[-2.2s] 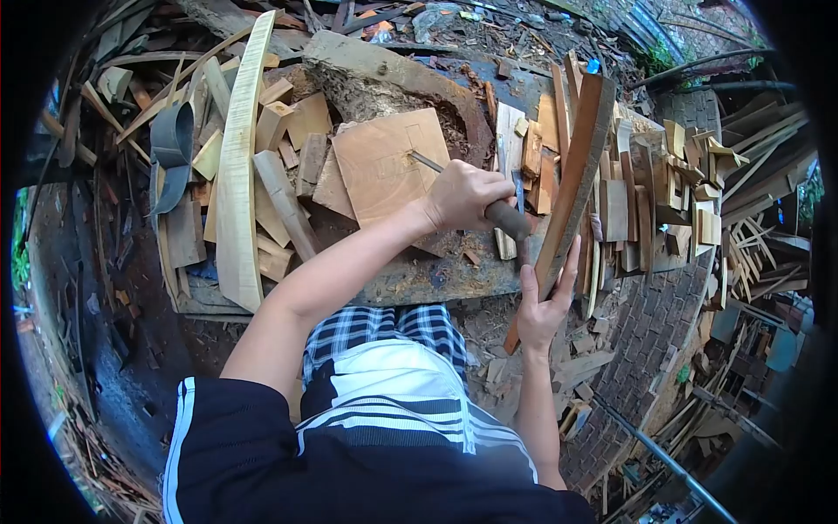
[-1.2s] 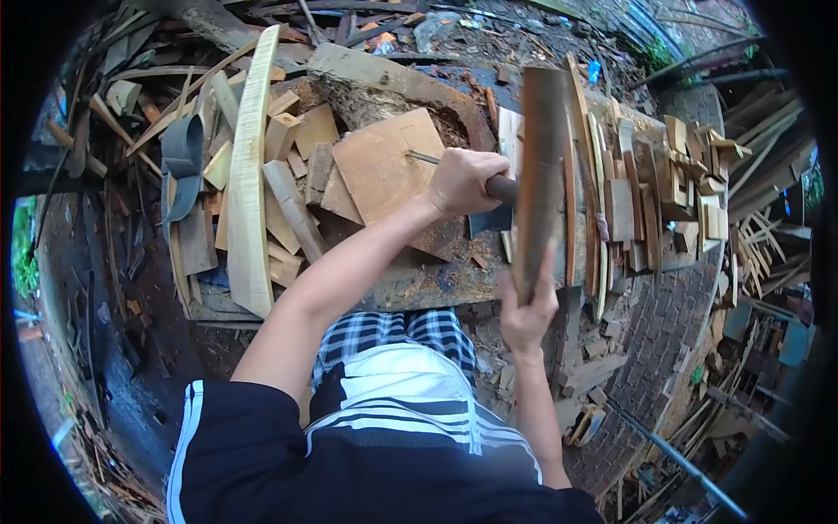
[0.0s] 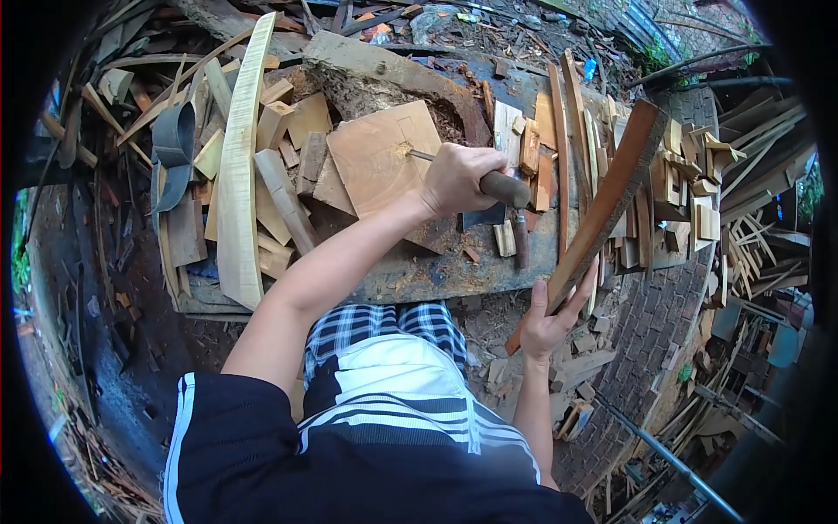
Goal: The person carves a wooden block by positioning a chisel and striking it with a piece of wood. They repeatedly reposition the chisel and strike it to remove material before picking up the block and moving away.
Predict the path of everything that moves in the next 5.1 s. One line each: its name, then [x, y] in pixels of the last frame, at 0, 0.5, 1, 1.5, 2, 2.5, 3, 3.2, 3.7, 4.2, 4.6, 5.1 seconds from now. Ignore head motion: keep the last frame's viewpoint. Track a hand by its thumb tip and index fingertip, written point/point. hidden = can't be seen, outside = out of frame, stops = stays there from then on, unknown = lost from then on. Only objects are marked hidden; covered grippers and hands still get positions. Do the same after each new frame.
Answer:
wooden-handled chisel: [467, 174] [469, 167] [468, 169] [467, 168] [370, 88] [463, 168] [464, 173] [461, 170] [465, 168] [382, 95] [464, 176] [467, 184]
long brown wooden striking stick: [596, 227] [577, 217] [639, 257] [626, 245] [577, 207] [579, 210] [619, 237] [613, 235] [556, 196] [584, 205] [573, 214] [671, 257]
left hand: [505, 185]/[495, 175] [506, 180]/[497, 165] [504, 183]/[493, 171] [503, 183]/[495, 171] [392, 48]/[387, 62] [498, 183]/[491, 168] [499, 186]/[493, 176] [499, 183]/[495, 171] [502, 179]/[493, 166] [407, 63]/[406, 81] [503, 182]/[493, 177] [504, 198]/[498, 192]
right hand: [540, 281]/[598, 263] [522, 291]/[565, 263] [517, 279]/[572, 251] [520, 281]/[577, 258] [523, 266]/[581, 241] [526, 270]/[583, 245] [527, 280]/[590, 263] [531, 281]/[586, 259] [496, 282]/[552, 248] [535, 270]/[588, 240] [522, 278]/[574, 249] [571, 290]/[610, 273]

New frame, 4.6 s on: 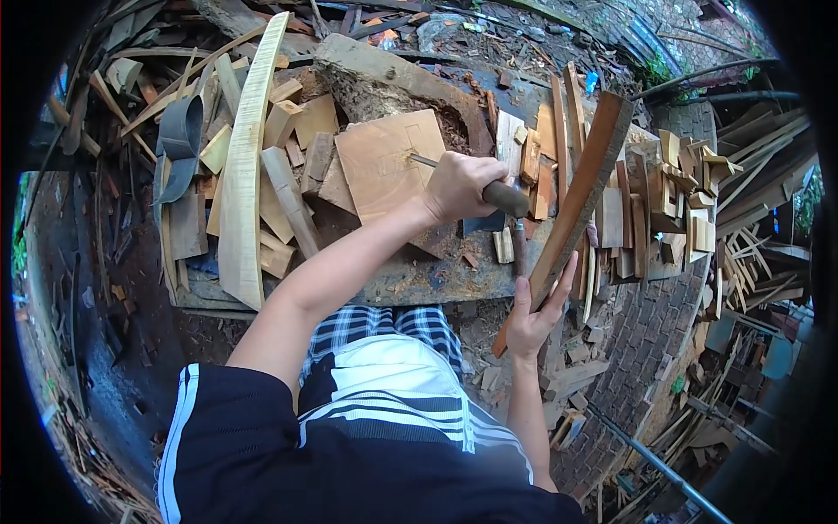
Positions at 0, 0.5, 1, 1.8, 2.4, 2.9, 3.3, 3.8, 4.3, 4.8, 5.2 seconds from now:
wooden-handled chisel: [469, 181] [472, 189] [466, 180] [452, 141] [463, 171] [459, 160] [462, 163] [453, 157] [383, 91] [367, 95] [365, 95]
long brown wooden striking stick: [572, 220] [666, 262] [525, 205] [591, 216] [589, 222] [602, 228] [512, 185] [564, 205] [560, 208] [546, 190] [485, 155]
left hand: [507, 187]/[497, 182] [507, 203]/[501, 197] [504, 194]/[499, 186] [493, 126]/[473, 132] [498, 184]/[490, 175] [494, 165]/[484, 158] [493, 175]/[487, 160] [495, 155]/[479, 154] [385, 67]/[378, 64] [372, 61]/[360, 64] [372, 60]/[358, 63]
right hand: [522, 280]/[573, 253] [570, 292]/[608, 277] [503, 281]/[547, 245] [531, 279]/[587, 256] [530, 277]/[584, 255] [511, 272]/[564, 245] [494, 268]/[539, 234] [511, 274]/[577, 253] [511, 275]/[574, 255] [502, 260]/[564, 235] [474, 220]/[518, 173]

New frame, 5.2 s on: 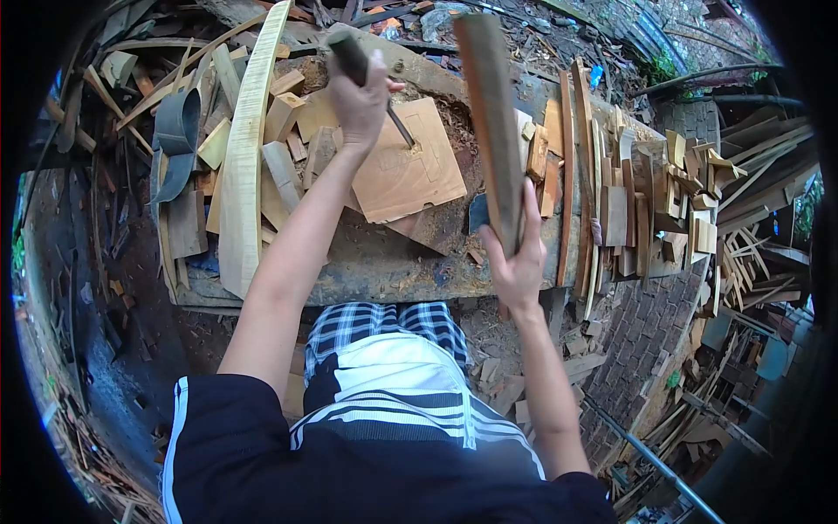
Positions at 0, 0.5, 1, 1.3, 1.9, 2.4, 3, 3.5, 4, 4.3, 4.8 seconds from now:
wooden-handled chisel: [375, 92] [414, 94] [416, 101] [383, 93] [349, 106] [496, 157] [479, 181] [478, 182] [470, 174] [469, 171] [395, 82]
long brown wooden striking stick: [501, 160] [497, 94] [498, 96] [528, 154] [510, 212] [549, 220] [557, 239] [639, 266] [530, 219] [534, 217] [561, 222]
left hand: [384, 55]/[368, 57] [437, 81]/[411, 59] [444, 83]/[421, 59] [392, 61]/[379, 51] [318, 67]/[319, 77] [542, 180]/[548, 154] [521, 220]/[521, 189] [515, 211]/[515, 191] [510, 200]/[508, 186] [511, 191]/[508, 179] [421, 43]/[412, 57]
right hand: [487, 226]/[534, 180] [468, 140]/[490, 51] [477, 145]/[512, 66] [503, 178]/[545, 117] [495, 245]/[526, 207] [526, 256]/[567, 224] [534, 270]/[571, 243] [572, 296]/[622, 281] [508, 286]/[554, 251] [508, 289]/[555, 254] [517, 293]/[570, 261]

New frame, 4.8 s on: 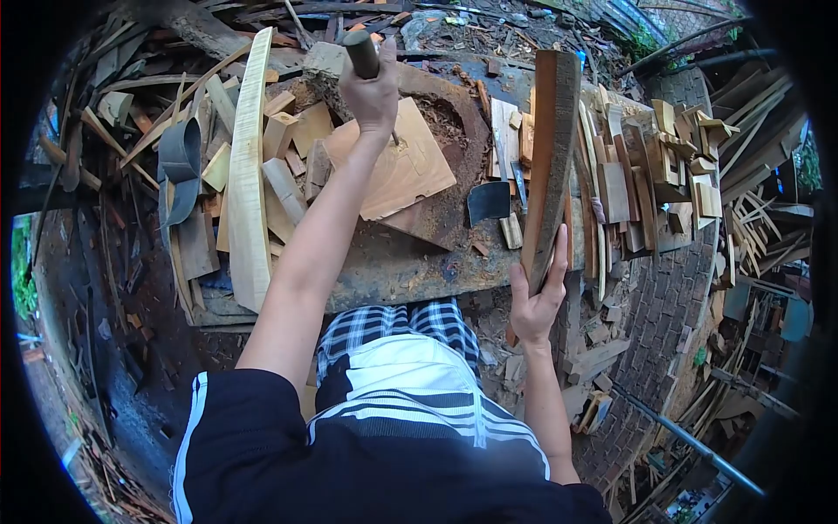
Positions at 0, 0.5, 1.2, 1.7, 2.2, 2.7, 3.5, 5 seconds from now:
wooden-handled chisel: [373, 85] [365, 96] [422, 118] [434, 140] [430, 162] [439, 167] [452, 173] [463, 164]
long brown wooden striking stick: [547, 190] [552, 192] [514, 138] [483, 139] [459, 172] [432, 173] [538, 190] [575, 207]
left hand: [390, 46]/[385, 61] [375, 56]/[351, 63] [455, 91]/[431, 79] [477, 131]/[460, 124] [479, 161]/[466, 161] [454, 162]/[445, 164] [487, 188]/[482, 173] [503, 169]/[496, 164]
right hand: [516, 266]/[563, 227] [521, 265]/[568, 229] [503, 215]/[551, 161] [496, 226]/[521, 163] [478, 261]/[503, 208] [459, 265]/[481, 210] [509, 259]/[557, 220] [524, 266]/[572, 229]

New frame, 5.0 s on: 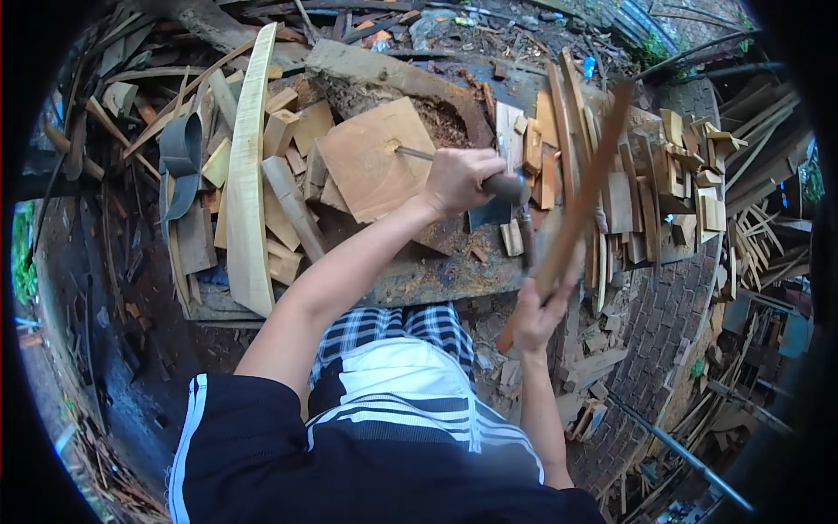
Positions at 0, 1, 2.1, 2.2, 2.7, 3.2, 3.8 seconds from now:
wooden-handled chisel: [462, 170] [399, 100] [345, 113] [346, 112] [553, 208] [614, 466] [607, 490]
long brown wooden striking stick: [576, 220] [555, 211] [549, 213] [543, 213] [629, 282] [611, 484] [607, 494]
left hand: [504, 177]/[496, 172] [436, 75]/[428, 85] [339, 71]/[314, 76] [337, 71]/[311, 75] [595, 198]/[586, 201] [634, 465]/[628, 462] [623, 491]/[617, 488]
right hand: [520, 278]/[571, 242] [522, 268]/[565, 237] [518, 266]/[566, 235] [516, 265]/[564, 234] [568, 331]/[630, 317] [575, 484]/[595, 501] [570, 495]/[585, 511]

